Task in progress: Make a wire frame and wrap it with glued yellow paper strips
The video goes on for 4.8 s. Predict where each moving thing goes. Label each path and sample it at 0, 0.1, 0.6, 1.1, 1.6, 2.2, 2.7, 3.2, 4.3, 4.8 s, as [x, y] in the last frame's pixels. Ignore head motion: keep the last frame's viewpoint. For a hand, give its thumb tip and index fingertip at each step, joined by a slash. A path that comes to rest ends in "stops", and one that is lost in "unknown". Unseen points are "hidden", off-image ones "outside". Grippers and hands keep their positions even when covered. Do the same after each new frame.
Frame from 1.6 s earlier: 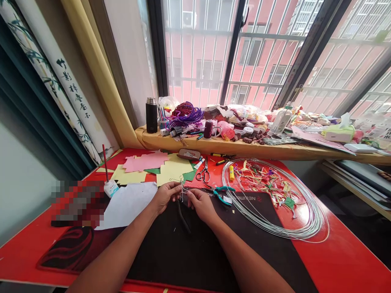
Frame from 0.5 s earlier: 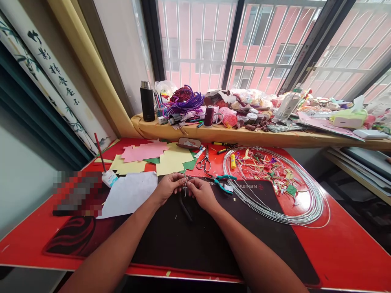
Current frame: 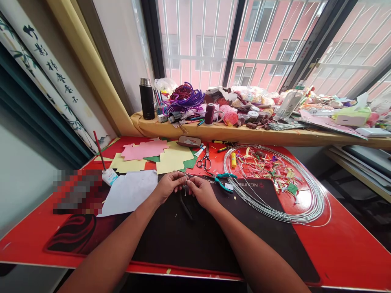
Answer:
small bent wire frame: [186, 182] [186, 182] [183, 178] [187, 180] [187, 181] [186, 180] [186, 180] [185, 178] [163, 164] [173, 173]
black-handled pliers: [185, 204] [185, 204] [185, 204] [185, 204] [185, 204] [185, 204] [185, 204] [185, 204] [178, 188] [182, 182]
left hand: [189, 178]/[188, 179] [190, 179]/[189, 180] [184, 173]/[184, 177] [188, 179]/[189, 182] [187, 179]/[189, 178] [185, 175]/[185, 174] [185, 176]/[186, 176] [183, 177]/[183, 176] [166, 163]/[165, 160] [175, 170]/[175, 169]
right hand: [186, 180]/[187, 187] [186, 180]/[186, 187] [188, 177]/[187, 186] [195, 171]/[190, 179] [192, 173]/[192, 183] [191, 175]/[190, 182] [192, 174]/[191, 182] [191, 175]/[188, 181] [182, 199]/[178, 188] [189, 181]/[187, 176]

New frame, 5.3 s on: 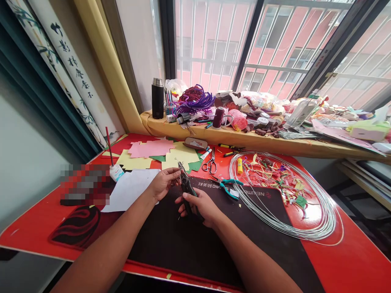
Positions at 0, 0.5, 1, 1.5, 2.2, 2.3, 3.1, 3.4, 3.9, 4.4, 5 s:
small bent wire frame: [181, 173] [170, 159] [173, 160] [171, 160] [174, 160] [174, 159] [177, 169] [178, 171] [180, 174] [182, 176] [185, 177]
black-handled pliers: [187, 187] [187, 182] [184, 183] [181, 184] [180, 187] [180, 186] [187, 190] [187, 190] [188, 195] [187, 199] [189, 201]
left hand: [183, 172]/[183, 171] [169, 162]/[169, 160] [170, 163]/[173, 162] [168, 163]/[168, 164] [168, 165]/[170, 166] [168, 165]/[170, 166] [174, 170]/[177, 172] [175, 171]/[179, 173] [177, 173]/[180, 176] [179, 175]/[182, 179] [182, 176]/[184, 179]
right hand: [183, 194]/[181, 190] [183, 193]/[182, 190] [182, 195]/[182, 202] [178, 195]/[180, 198] [181, 200]/[184, 202] [182, 200]/[185, 202] [189, 201]/[192, 203] [187, 201]/[192, 204] [183, 207]/[187, 207] [180, 210]/[186, 206] [182, 217]/[185, 209]

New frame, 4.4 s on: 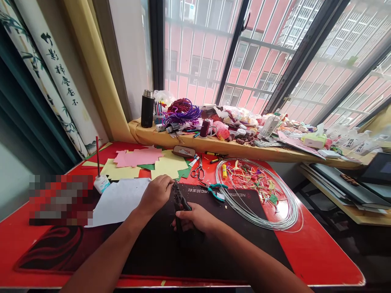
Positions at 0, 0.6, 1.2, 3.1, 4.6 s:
small bent wire frame: [173, 183] [176, 184] [177, 185] [167, 172] [186, 186]
black-handled pliers: [180, 203] [183, 206] [186, 206] [186, 199] [184, 212]
left hand: [171, 183]/[173, 186] [173, 183]/[175, 186] [175, 184]/[177, 187] [166, 173]/[165, 170] [184, 188]/[184, 183]
right hand: [173, 215]/[178, 212] [175, 221]/[177, 214] [178, 224]/[176, 217] [190, 200]/[187, 198] [189, 181]/[189, 186]

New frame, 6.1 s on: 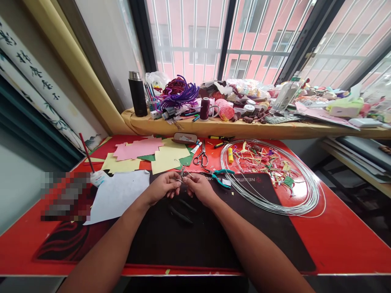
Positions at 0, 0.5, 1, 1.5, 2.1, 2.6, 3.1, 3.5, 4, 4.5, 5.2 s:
small bent wire frame: [183, 176] [185, 181] [184, 186] [182, 188] [180, 187] [180, 188] [179, 189] [178, 190] [177, 190] [178, 190] [182, 188]
white glue bottle with red brush: [99, 178] [99, 178] [99, 178] [99, 178] [99, 178] [99, 178] [98, 177] [96, 172] [94, 168] [91, 164] [94, 162]
left hand: [184, 183]/[181, 181] [187, 188]/[182, 189] [184, 186]/[180, 192] [182, 183]/[177, 194] [182, 183]/[174, 193] [169, 173]/[166, 179] [104, 166]/[85, 176] [107, 169]/[96, 171] unknown
right hand: [182, 178]/[185, 184] [186, 175]/[185, 180] [181, 178]/[184, 188] [177, 183]/[184, 190] [179, 182]/[183, 189] [180, 181]/[184, 190] [178, 182]/[182, 191] [177, 183]/[182, 192] [177, 184]/[182, 193] [177, 184]/[182, 193] [179, 180]/[184, 191]

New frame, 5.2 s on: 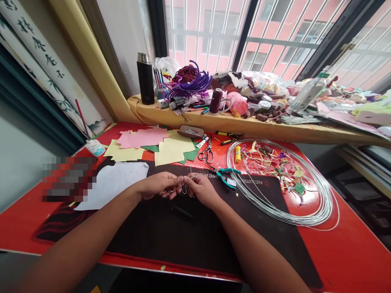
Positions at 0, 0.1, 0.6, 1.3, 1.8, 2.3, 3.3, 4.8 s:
small bent wire frame: [185, 184] [184, 184] [182, 184] [182, 185] [181, 186] [185, 177] [185, 172] [183, 168]
left hand: [185, 176]/[179, 192] [186, 177]/[179, 190] [184, 182]/[176, 187] [182, 187]/[174, 188] [181, 188]/[171, 188] [185, 177]/[177, 183] [188, 174]/[185, 177] [181, 159]/[184, 157]
right hand: [183, 176]/[187, 188] [183, 175]/[187, 188] [184, 175]/[183, 188] [182, 179]/[183, 190] [179, 182]/[179, 193] [185, 175]/[186, 186] [192, 168]/[189, 176] [181, 179]/[181, 186]

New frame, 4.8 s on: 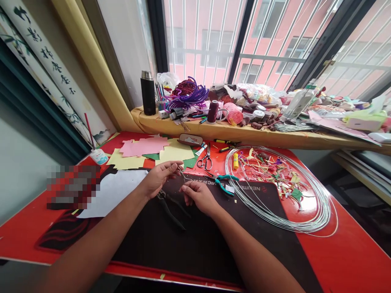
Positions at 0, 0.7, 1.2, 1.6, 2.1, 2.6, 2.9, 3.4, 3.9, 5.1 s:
small bent wire frame: [182, 175] [180, 180] [182, 185] [182, 183] [181, 185] [181, 185] [181, 186] [181, 186] [181, 188] [183, 180]
left hand: [180, 166]/[184, 164] [184, 171]/[179, 175] [186, 176]/[183, 179] [185, 174]/[182, 182] [185, 173]/[182, 183] [187, 175]/[185, 184] [188, 176]/[184, 186] [191, 177]/[185, 187] [190, 177]/[185, 187] [186, 173]/[186, 176]
right hand: [181, 186]/[181, 193] [180, 187]/[175, 191] [181, 187]/[178, 190] [181, 187]/[179, 192] [180, 188]/[179, 193] [180, 190]/[179, 195] [180, 191]/[178, 195] [180, 191]/[177, 196] [178, 191]/[175, 196] [194, 174]/[189, 178]

